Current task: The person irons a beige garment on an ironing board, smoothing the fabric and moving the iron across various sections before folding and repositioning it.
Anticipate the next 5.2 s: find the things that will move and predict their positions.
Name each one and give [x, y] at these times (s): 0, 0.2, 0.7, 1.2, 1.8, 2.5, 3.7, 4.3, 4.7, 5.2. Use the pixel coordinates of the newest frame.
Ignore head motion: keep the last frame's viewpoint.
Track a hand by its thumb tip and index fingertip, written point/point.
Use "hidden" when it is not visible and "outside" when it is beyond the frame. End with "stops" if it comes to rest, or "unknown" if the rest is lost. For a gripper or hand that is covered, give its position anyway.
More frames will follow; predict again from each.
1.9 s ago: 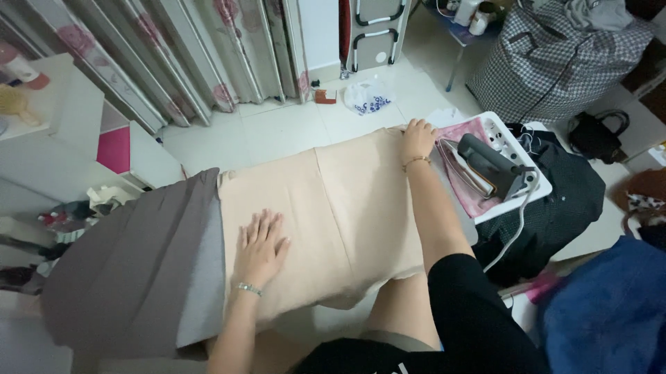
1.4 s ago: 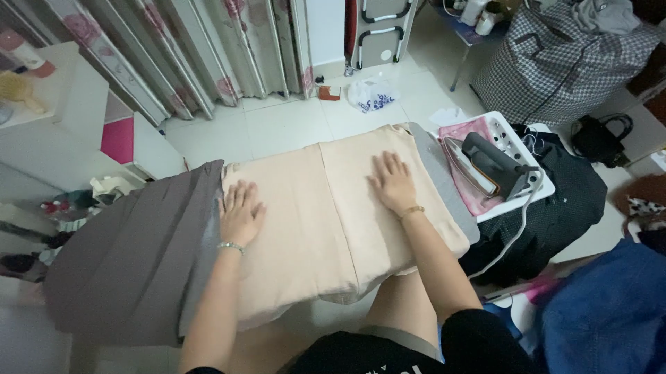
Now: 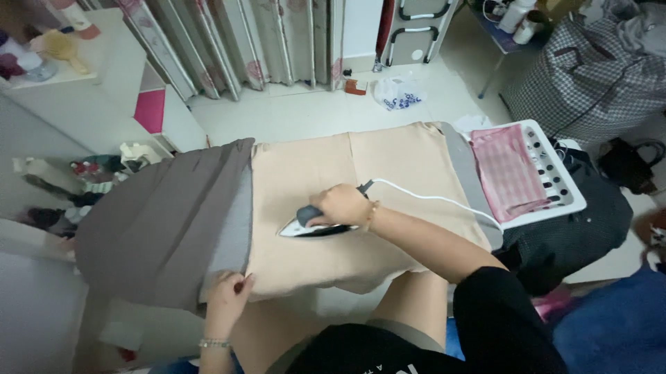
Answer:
grey and white clothes iron: [323, 220] [320, 187] [319, 207] [313, 175] [318, 235] [312, 192] [320, 233] [315, 165] [317, 251] [298, 169]
left hand: [254, 276]/[239, 296] [253, 278]/[245, 290] [253, 280]/[241, 299] [255, 286]/[243, 300] [255, 288]/[247, 299] [255, 288]/[244, 303] [257, 294]/[250, 305] [259, 292]/[250, 306] stops
right hand: [306, 227]/[320, 207] [301, 192]/[314, 173] [301, 211]/[315, 193] [293, 177]/[312, 164] [300, 240]/[318, 223] [296, 195]/[310, 178] [305, 241]/[322, 223] [295, 165]/[314, 153] [302, 266]/[320, 242] [278, 165]/[297, 155]

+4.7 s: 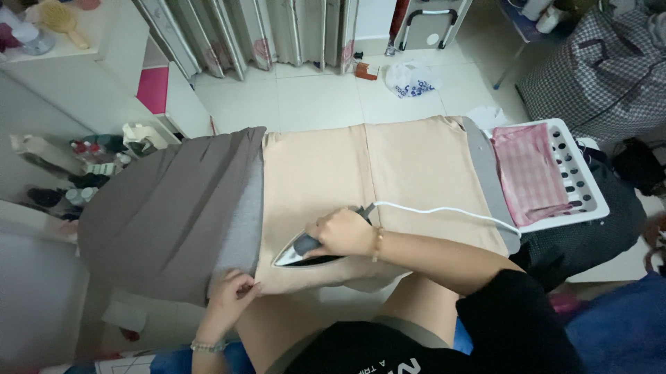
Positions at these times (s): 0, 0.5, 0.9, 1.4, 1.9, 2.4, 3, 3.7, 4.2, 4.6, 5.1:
grey and white clothes iron: [321, 245] [303, 157] [303, 188] [305, 181] [305, 167] [309, 163] [314, 160] [313, 165] [303, 164] [308, 244] [369, 156]
right hand: [304, 260]/[324, 235] [281, 152]/[302, 142] [283, 191]/[303, 173] [287, 184]/[305, 166] [283, 165]/[305, 152] [287, 162]/[308, 150] [291, 157]/[314, 148] [290, 162]/[313, 151] [282, 160]/[304, 152] [290, 255]/[303, 232] [350, 149]/[373, 144]

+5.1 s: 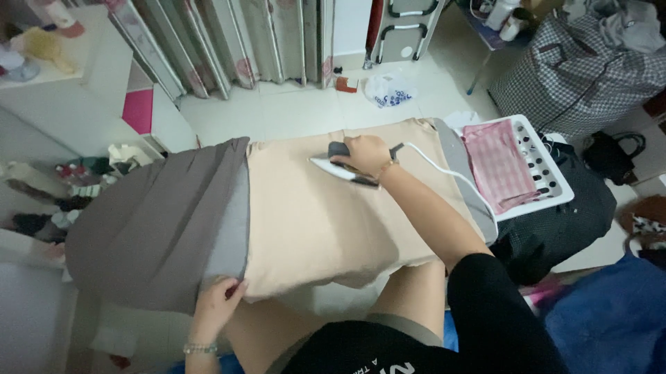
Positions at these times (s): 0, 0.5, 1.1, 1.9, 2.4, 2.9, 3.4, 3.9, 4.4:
grey and white clothes iron: [350, 164] [373, 231] [374, 173] [379, 178] [377, 165] [409, 206] [382, 205] [312, 234] [288, 258]
left hand: [247, 284]/[237, 299] [247, 289]/[238, 302] [244, 289]/[237, 302] [244, 291]/[236, 304] [244, 294]/[239, 303] [245, 292]/[237, 304] [246, 291]/[237, 305] [248, 301]/[236, 299] [223, 287]/[221, 285]
right hand: [331, 159]/[353, 153] [358, 239]/[375, 221] [356, 167]/[379, 165] [362, 174]/[384, 168] [359, 158]/[383, 154] [396, 201]/[421, 195] [364, 195]/[387, 190] [295, 239]/[313, 223] [274, 258]/[287, 252]

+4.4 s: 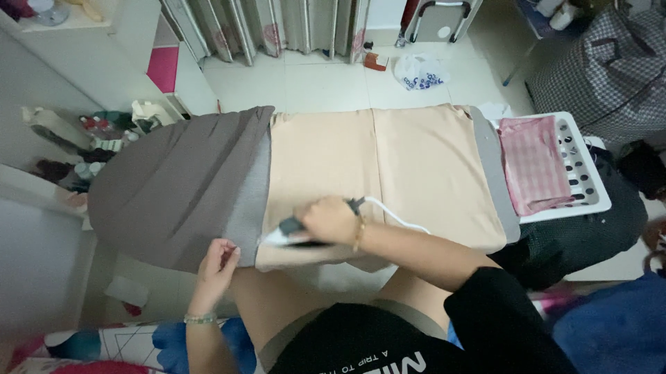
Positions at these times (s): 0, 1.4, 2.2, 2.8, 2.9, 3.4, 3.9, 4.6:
grey and white clothes iron: [305, 231] [289, 209] [286, 210] [318, 164] [325, 172] [351, 227] [439, 232] [451, 212]
left hand: [238, 252]/[236, 249] [231, 272]/[228, 264] [248, 266]/[255, 277] [255, 270]/[258, 271] [255, 268]/[260, 272] [251, 277]/[237, 269] [308, 253]/[306, 243] [327, 228]/[326, 208]
right hand: [292, 229]/[304, 225] [274, 211]/[291, 194] [271, 212]/[289, 196] [299, 160]/[319, 147] [307, 173]/[326, 158] [337, 234]/[345, 212] [424, 242]/[436, 220] [432, 210]/[459, 206]

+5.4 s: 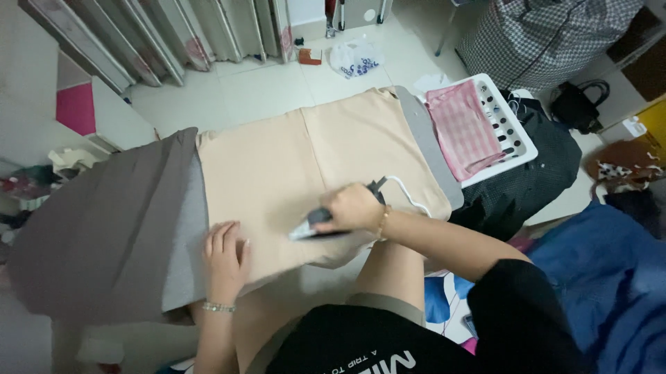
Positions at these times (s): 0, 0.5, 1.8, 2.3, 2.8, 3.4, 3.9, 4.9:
grey and white clothes iron: [332, 220] [361, 214] [360, 146] [431, 146] [386, 183] [458, 191] [394, 192] [448, 174]
right hand: [315, 232]/[330, 212] [340, 222]/[365, 203] [346, 128]/[365, 129] [430, 120]/[443, 133] [377, 168]/[398, 171] [460, 171]/[479, 181] [383, 178]/[406, 177] [449, 150]/[461, 166]

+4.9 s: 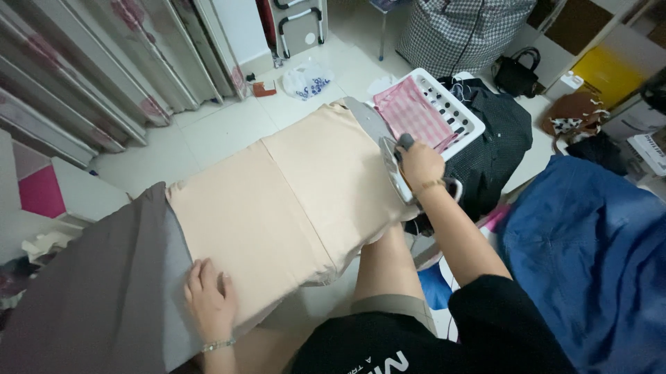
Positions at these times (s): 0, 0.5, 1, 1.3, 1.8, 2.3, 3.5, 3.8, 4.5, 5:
grey and white clothes iron: [404, 167] [429, 193] [312, 190] [312, 161] [367, 144] [395, 177] [311, 188] [329, 198] [421, 182] [416, 136]
left hand: [224, 277]/[208, 261] [224, 276]/[208, 260] [222, 278]/[208, 264] [222, 281]/[206, 265] [220, 282]/[205, 267] [220, 281]/[206, 267] [219, 287]/[203, 272] [218, 288]/[204, 272] [219, 289]/[204, 274] [215, 293]/[201, 278]
right hand: [398, 145]/[413, 157] [421, 178]/[444, 184] [298, 177]/[315, 173] [299, 148]/[313, 143] [361, 125]/[378, 128] [386, 160]/[403, 163] [296, 175]/[313, 170] [315, 185]/[334, 182] [413, 162]/[435, 169] [401, 122]/[419, 108]

